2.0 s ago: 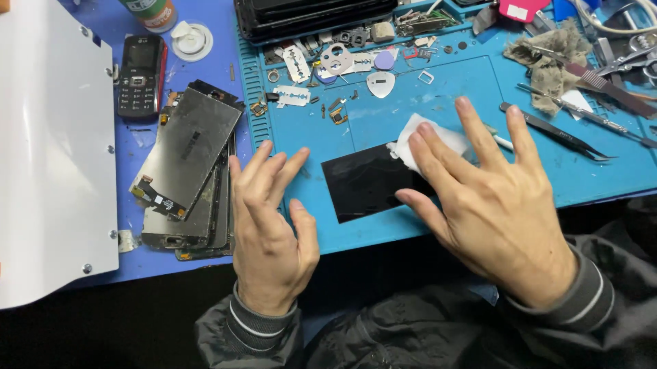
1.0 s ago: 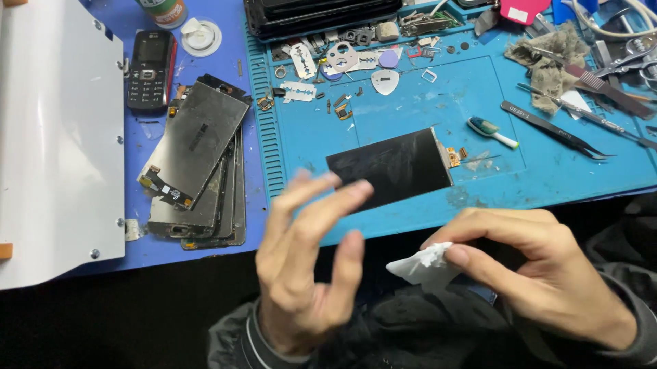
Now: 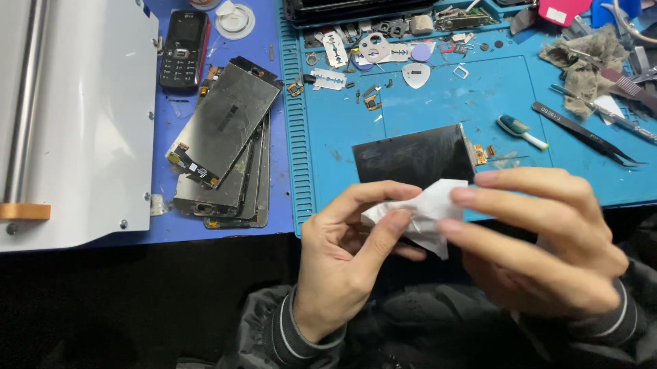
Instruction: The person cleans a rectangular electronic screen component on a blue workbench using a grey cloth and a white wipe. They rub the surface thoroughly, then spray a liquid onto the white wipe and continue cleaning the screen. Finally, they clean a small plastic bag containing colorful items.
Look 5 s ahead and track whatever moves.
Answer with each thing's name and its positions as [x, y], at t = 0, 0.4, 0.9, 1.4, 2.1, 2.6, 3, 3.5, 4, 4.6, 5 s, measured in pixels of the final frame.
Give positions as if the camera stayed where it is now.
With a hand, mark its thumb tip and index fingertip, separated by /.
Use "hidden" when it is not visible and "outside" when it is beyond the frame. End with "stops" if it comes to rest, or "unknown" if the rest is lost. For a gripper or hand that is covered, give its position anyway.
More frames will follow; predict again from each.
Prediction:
white wipe: [421, 214] [441, 224] [445, 162] [443, 139] [455, 156] [458, 137] [452, 155] [433, 166] [417, 176] [412, 136] [380, 182]
left hand: [406, 215]/[415, 196] [426, 235]/[407, 226] [356, 176]/[345, 148] [406, 210]/[351, 132] [399, 201]/[346, 128] [399, 203]/[349, 132] [400, 205]/[352, 130] [350, 183]/[349, 138] [345, 178]/[342, 135] [335, 177]/[336, 136] [324, 173]/[325, 134]
right hand: [455, 241]/[442, 226] [446, 234]/[443, 219] [460, 178]/[441, 169] [423, 208]/[434, 145] [441, 204]/[440, 165] [428, 194]/[444, 141] [435, 204]/[440, 162] [423, 224]/[418, 170] [415, 234]/[403, 183] [405, 187]/[399, 142] [383, 244]/[368, 191]

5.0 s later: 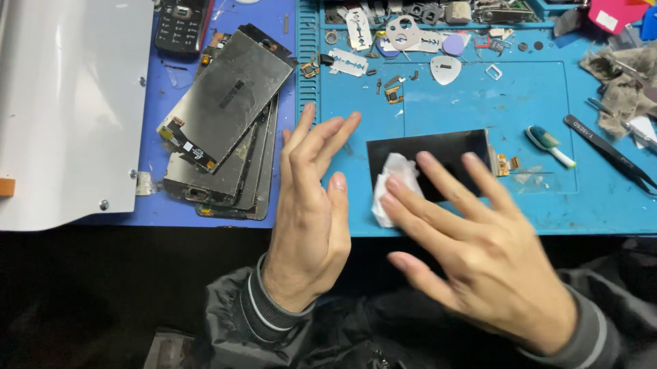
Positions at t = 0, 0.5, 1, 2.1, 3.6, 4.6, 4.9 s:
white wipe: [396, 189] [388, 161] [373, 152] [371, 143] [406, 146] [415, 189] [437, 179]
left hand: [337, 176]/[342, 131] [334, 179]/[336, 128] [332, 180]/[334, 128] [336, 180]/[333, 131] [342, 179]/[333, 131] [343, 191]/[333, 133] [345, 192]/[334, 133]
right hand: [393, 258]/[382, 199] [381, 230]/[374, 171] [362, 225]/[361, 159] [360, 215]/[357, 148] [387, 217]/[391, 151] [408, 259]/[402, 195] [420, 252]/[424, 186]

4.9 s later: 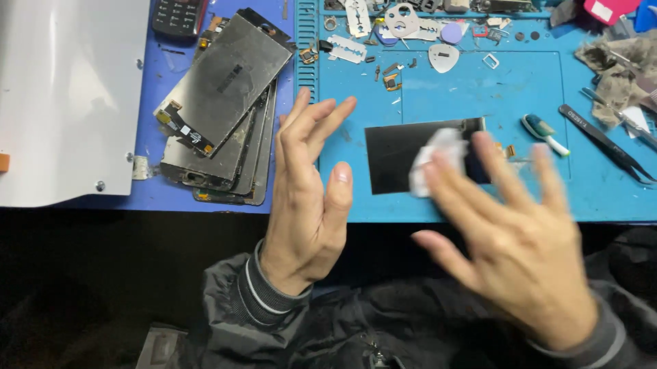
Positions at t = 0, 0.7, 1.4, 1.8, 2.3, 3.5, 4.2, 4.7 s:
white wipe: [436, 162] [468, 169] [488, 135] [489, 160] [488, 122] [488, 153] [459, 130] [419, 163]
left hand: [343, 168]/[333, 112] [354, 171]/[343, 117] [370, 172]/[366, 117] [373, 170]/[360, 116] [374, 168]/[361, 113] [370, 169]/[358, 114] [367, 170]/[357, 112] [362, 168]/[354, 109]
right hand: [419, 235]/[423, 169] [456, 234]/[452, 178] [460, 192]/[475, 141] [460, 220]/[474, 169] [449, 180]/[471, 124] [459, 222]/[471, 162] [426, 195]/[444, 132] [403, 242]/[406, 169]

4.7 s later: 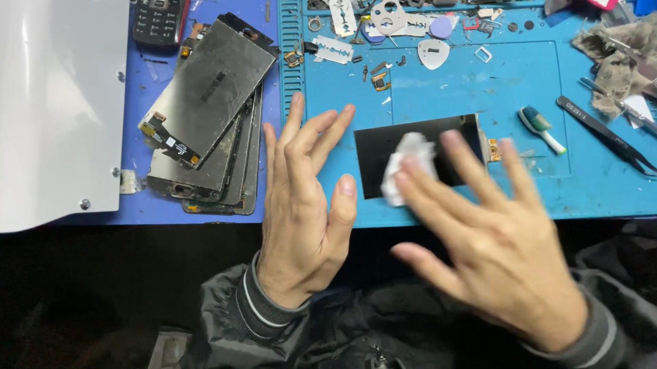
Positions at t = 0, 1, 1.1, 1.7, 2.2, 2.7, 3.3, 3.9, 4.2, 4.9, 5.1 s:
white wipe: [409, 169] [396, 173] [371, 178] [440, 164] [486, 164] [487, 170] [483, 184] [431, 286] [542, 226] [397, 179] [453, 162]
left hand: [347, 179]/[338, 118] [354, 179]/[336, 124] [351, 182]/[339, 127] [347, 179]/[341, 123] [362, 183]/[348, 127] [368, 182]/[353, 128] [370, 184]/[356, 130] [386, 183]/[351, 129] [386, 181]/[353, 131] [363, 177]/[348, 119] [344, 178]/[341, 112]
right hand: [396, 250]/[395, 175] [374, 259]/[381, 184] [346, 264]/[352, 182] [420, 241]/[425, 172] [454, 236]/[470, 168] [446, 241]/[471, 173] [433, 248]/[466, 180] [452, 310]/[435, 290] [582, 245]/[537, 221] [414, 220]/[382, 188] [490, 198]/[434, 168]

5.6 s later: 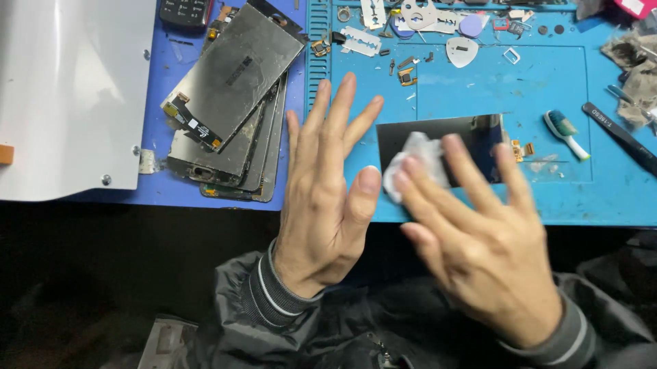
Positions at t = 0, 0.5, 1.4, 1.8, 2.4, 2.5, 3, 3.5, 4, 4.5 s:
white wipe: [414, 166] [397, 138] [394, 116] [455, 114] [504, 115] [433, 122] [490, 121] [408, 150] [488, 141] [424, 149]
left hand: [371, 174]/[349, 89] [355, 170]/[336, 84] [361, 164]/[326, 85] [365, 169]/[331, 89] [369, 169]/[335, 87] [371, 169]/[338, 88] [363, 164]/[333, 86] [370, 163]/[341, 89] [372, 169]/[340, 92] [372, 168]/[338, 93]
right hand: [409, 226]/[393, 177] [390, 189]/[379, 143] [387, 159]/[377, 122] [443, 156]/[434, 114] [489, 154]/[480, 114] [430, 169]/[414, 124] [484, 160]/[469, 121] [414, 198]/[388, 156] [484, 187]/[468, 144] [421, 203]/[404, 155]

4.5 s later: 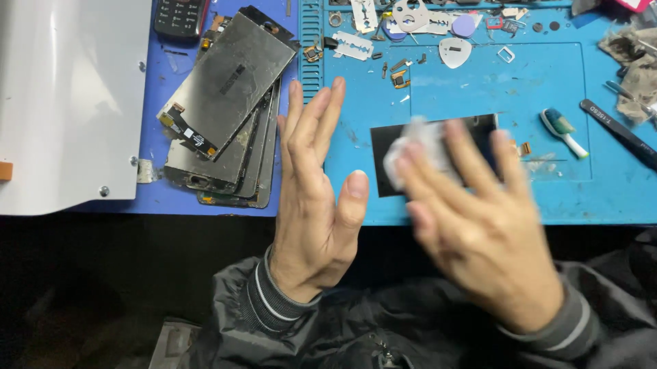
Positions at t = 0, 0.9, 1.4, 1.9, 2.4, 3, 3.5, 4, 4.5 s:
white wipe: [416, 153] [444, 172] [492, 171] [497, 148] [501, 164] [418, 164] [392, 140] [384, 130] [395, 137]
left hand: [359, 175]/[324, 99] [366, 184]/[344, 112] [374, 184]/[350, 108] [376, 182]/[352, 108] [368, 182]/[345, 106] [365, 181]/[345, 105] [340, 185]/[304, 98] stops
right hand: [413, 207]/[396, 159] [456, 225]/[426, 182] [508, 215]/[473, 176] [499, 184]/[476, 150] [501, 203]/[477, 166] [429, 216]/[398, 173] [395, 193]/[371, 149] [389, 183]/[364, 141] [401, 195]/[374, 148]

